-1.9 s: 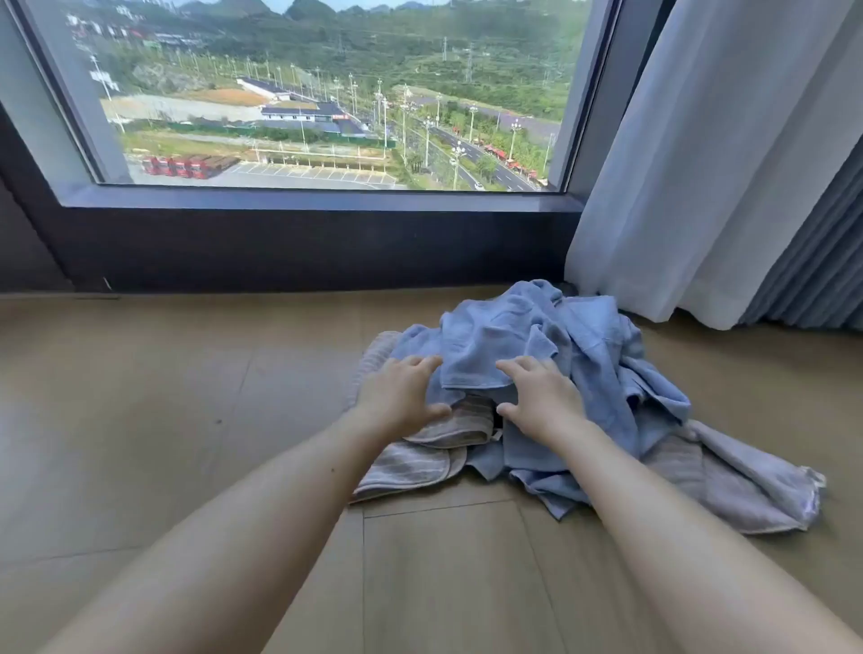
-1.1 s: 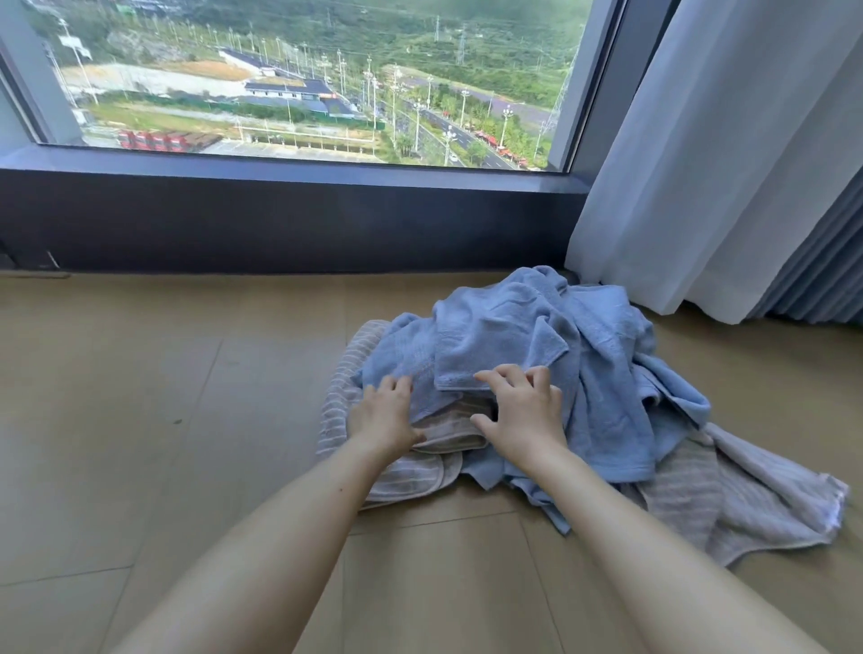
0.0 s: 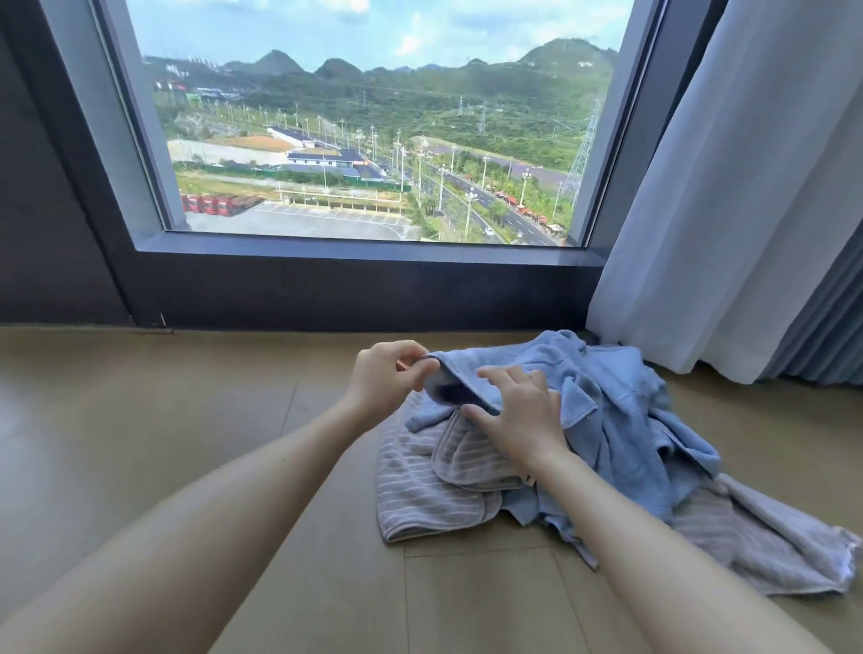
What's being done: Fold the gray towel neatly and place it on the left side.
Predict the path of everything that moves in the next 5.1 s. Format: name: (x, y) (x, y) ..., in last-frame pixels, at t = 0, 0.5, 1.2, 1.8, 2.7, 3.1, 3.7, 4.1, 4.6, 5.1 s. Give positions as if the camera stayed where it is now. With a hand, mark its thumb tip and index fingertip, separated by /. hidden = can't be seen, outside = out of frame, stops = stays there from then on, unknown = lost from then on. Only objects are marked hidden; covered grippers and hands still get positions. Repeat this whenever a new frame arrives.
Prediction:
gray-blue towel: (496, 367) (425, 385) (330, 469) (417, 421) (457, 393) (468, 405) (413, 369) (356, 376) (337, 398) (320, 410)
left hand: (433, 360)/(433, 369) (364, 217)/(379, 238) (303, 271)/(321, 274) (384, 231)/(353, 183) (426, 240)/(405, 209) (504, 300)/(511, 291) (386, 261)/(382, 233) (347, 258)/(354, 264) (345, 257)/(343, 238) (317, 281)/(316, 272)
right hand: (463, 396)/(476, 359) (468, 378)/(468, 370) (307, 249)/(323, 260) (445, 262)/(439, 283) (490, 302)/(486, 305) (497, 277)/(501, 281) (457, 281)/(454, 293) (369, 269)/(375, 276) (364, 254)/(368, 253) (333, 309)/(322, 295)

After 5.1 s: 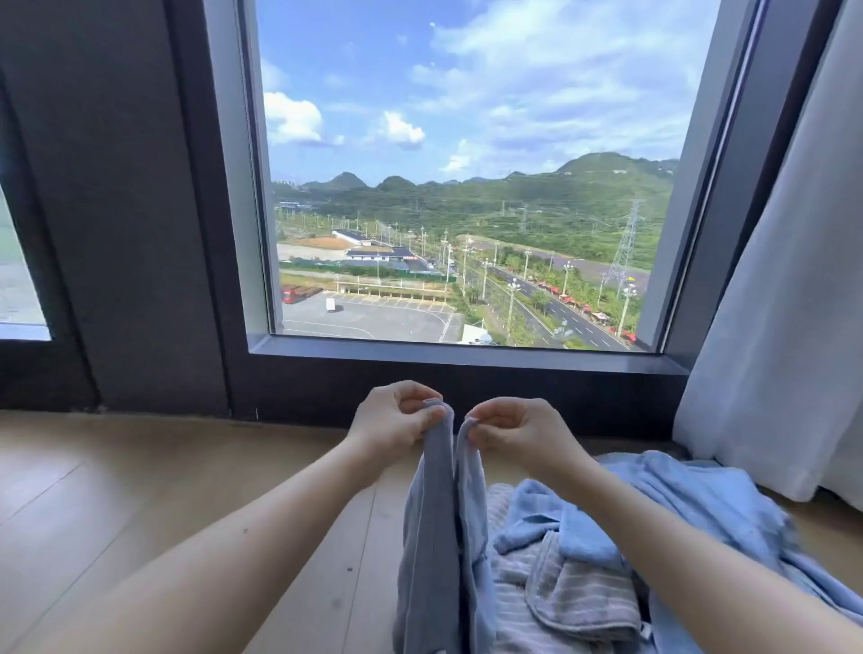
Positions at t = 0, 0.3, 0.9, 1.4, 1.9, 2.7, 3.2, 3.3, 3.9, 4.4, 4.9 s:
gray-blue towel: (445, 539) (442, 550) (456, 558) (449, 574) (446, 566) (456, 555) (458, 553) (464, 552) (459, 546) (465, 530) (467, 525)
left hand: (445, 408)/(446, 400) (447, 412)/(448, 410) (471, 412)/(475, 396) (474, 432)/(452, 418) (467, 413)/(449, 415) (464, 423)/(464, 420) (470, 407)/(477, 403) (465, 400)/(482, 398) (468, 394)/(481, 383) (467, 440)/(460, 436) (450, 460)/(448, 472)
right hand: (463, 436)/(457, 425) (449, 413)/(454, 421) (459, 396)/(473, 409) (466, 400)/(469, 408) (466, 409)/(473, 410) (485, 396)/(477, 390) (465, 406)/(464, 398) (472, 395)/(472, 393) (468, 372)/(475, 369) (500, 346)/(498, 353) (505, 341)/(512, 342)

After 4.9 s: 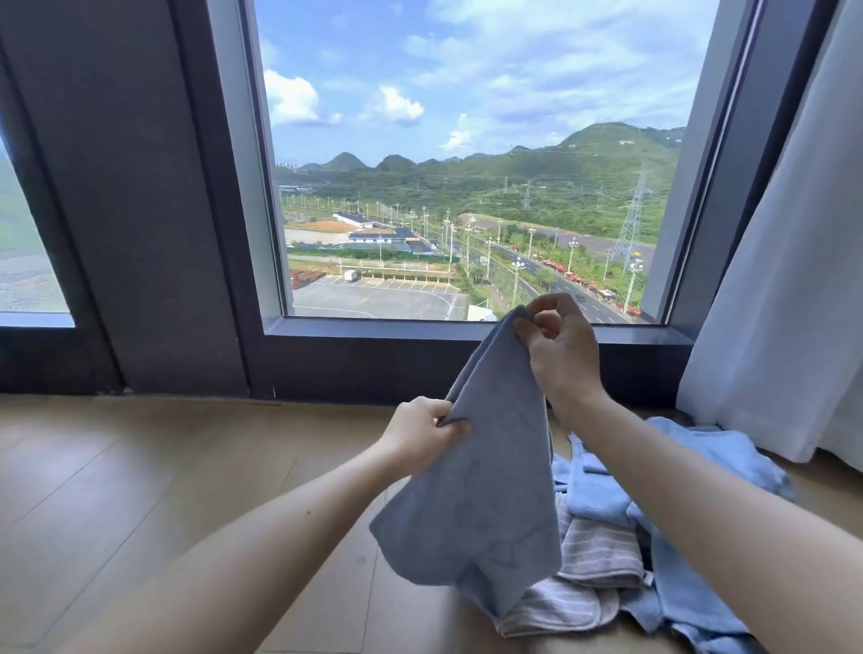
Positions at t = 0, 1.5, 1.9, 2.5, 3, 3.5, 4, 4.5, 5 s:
gray-blue towel: (483, 479) (430, 474) (437, 492) (468, 470) (412, 523) (443, 525) (447, 486) (442, 493) (428, 469)
left hand: (465, 423)/(463, 434) (428, 388)/(416, 405) (440, 398)/(424, 413) (424, 426)/(423, 437) (456, 402)/(439, 409) (472, 403)/(471, 401) (388, 375)/(387, 377) (350, 390)/(375, 394) (310, 416)/(342, 400)
right hand: (515, 310)/(522, 311) (449, 414)/(441, 383) (444, 433)/(467, 432) (513, 371)/(509, 382) (454, 450)/(448, 406) (468, 414)/(473, 417) (528, 395)/(530, 374) (557, 406)/(534, 417) (537, 405)/(507, 387)

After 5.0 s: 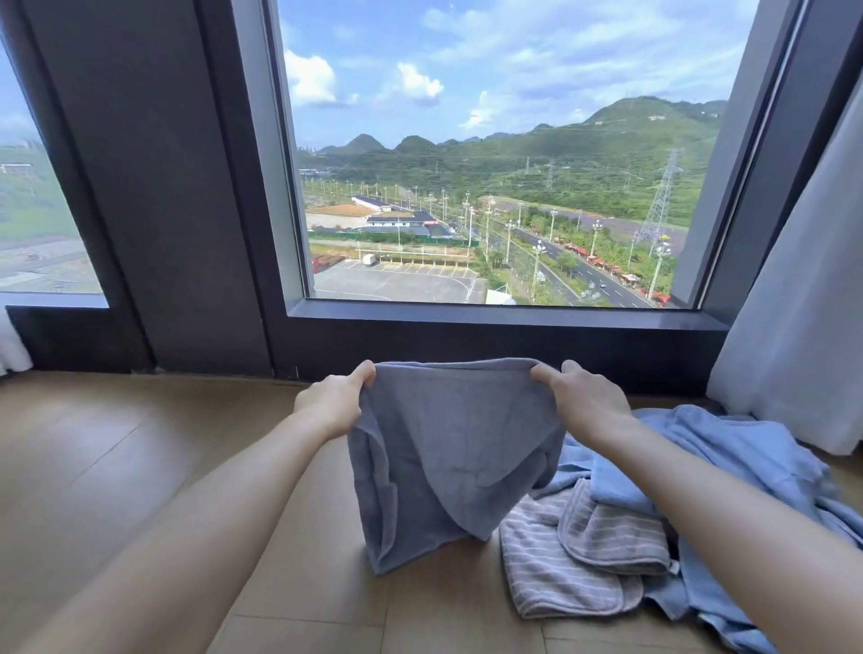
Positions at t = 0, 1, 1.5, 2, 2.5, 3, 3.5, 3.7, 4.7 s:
gray-blue towel: (452, 452) (461, 450) (471, 443) (445, 445) (457, 468) (462, 471) (459, 467) (458, 469) (477, 472)
left hand: (334, 397)/(366, 382) (356, 362)/(350, 374) (383, 348)/(359, 373) (350, 333)/(333, 352) (400, 356)/(388, 377) (464, 324)/(473, 351) (444, 348)/(438, 342) (453, 347)/(467, 357) (486, 351)/(490, 370)
right hand: (564, 390)/(533, 371) (575, 347)/(583, 365) (594, 343)/(601, 364) (564, 354)/(579, 349) (534, 355)/(546, 372) (453, 350)/(473, 351) (459, 354)/(470, 352) (452, 356)/(464, 353) (483, 374)/(487, 378)

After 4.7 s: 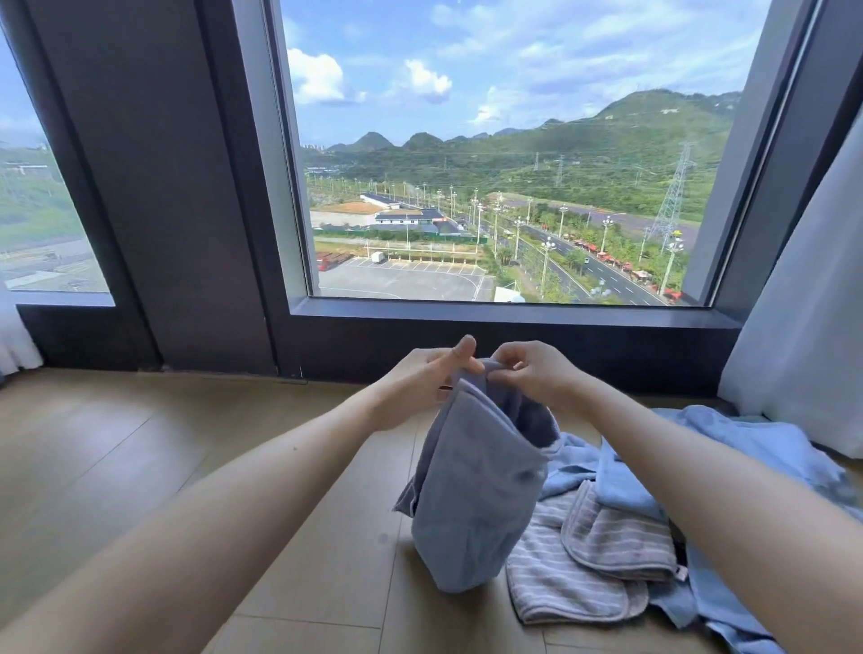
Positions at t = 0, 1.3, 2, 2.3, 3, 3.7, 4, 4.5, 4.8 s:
gray-blue towel: (475, 475) (454, 441) (455, 432) (451, 421) (455, 458) (465, 478) (462, 453) (477, 462) (469, 457)
left hand: (482, 351)/(488, 370) (349, 387)/(363, 386) (351, 329)/(343, 351) (357, 325)/(350, 344) (464, 319)/(460, 332) (457, 342)/(469, 340) (436, 336)/(450, 337) (437, 375)/(443, 370) (414, 363)/(413, 371)
right hand: (482, 374)/(486, 378) (525, 340)/(518, 344) (569, 340)/(584, 351) (557, 332)/(560, 353) (458, 321)/(460, 344) (463, 345)/(470, 343) (474, 399)/(474, 382) (489, 372)/(495, 365) (513, 379)/(523, 374)

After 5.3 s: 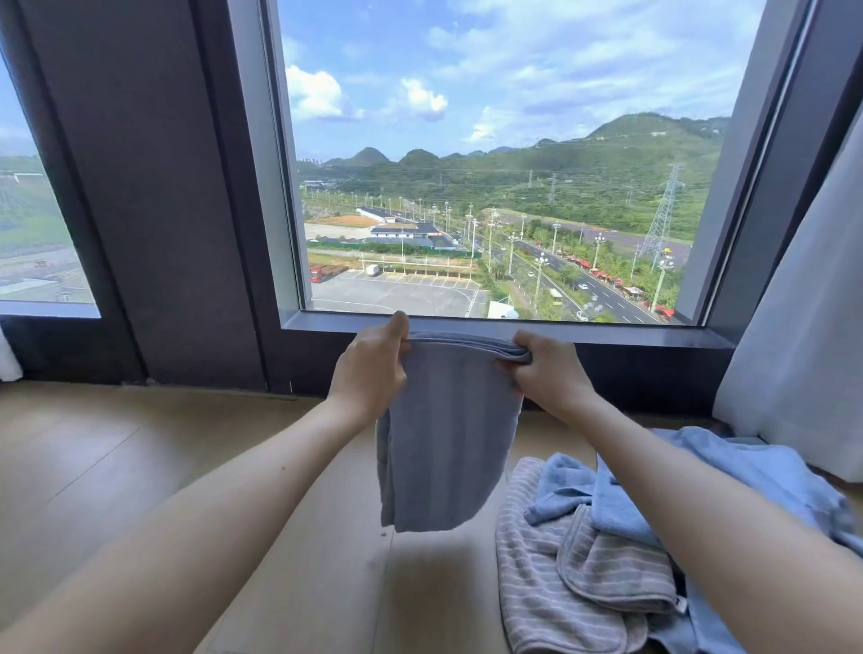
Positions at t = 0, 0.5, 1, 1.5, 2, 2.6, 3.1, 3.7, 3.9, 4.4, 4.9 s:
gray-blue towel: (448, 429) (466, 486) (466, 436) (493, 452) (458, 427) (496, 455) (476, 452) (492, 456) (493, 466) (454, 432) (451, 433)
left hand: (386, 347)/(399, 338) (393, 384)/(410, 383) (387, 353)/(410, 342) (463, 359)/(462, 346) (422, 324)/(429, 324) (474, 401)/(484, 360) (443, 370)/(456, 365) (473, 401)/(485, 352) (466, 407)/(482, 381) (419, 374)/(418, 358) (452, 364)/(459, 368)
right hand: (502, 362)/(513, 366) (525, 396)/(526, 400) (513, 361)/(518, 364) (485, 358)/(486, 354) (509, 406)/(515, 411) (495, 386)/(486, 385) (474, 399)/(477, 386) (486, 393)/(499, 398) (474, 404)/(486, 406) (489, 392)/(495, 394) (480, 372)/(493, 363)

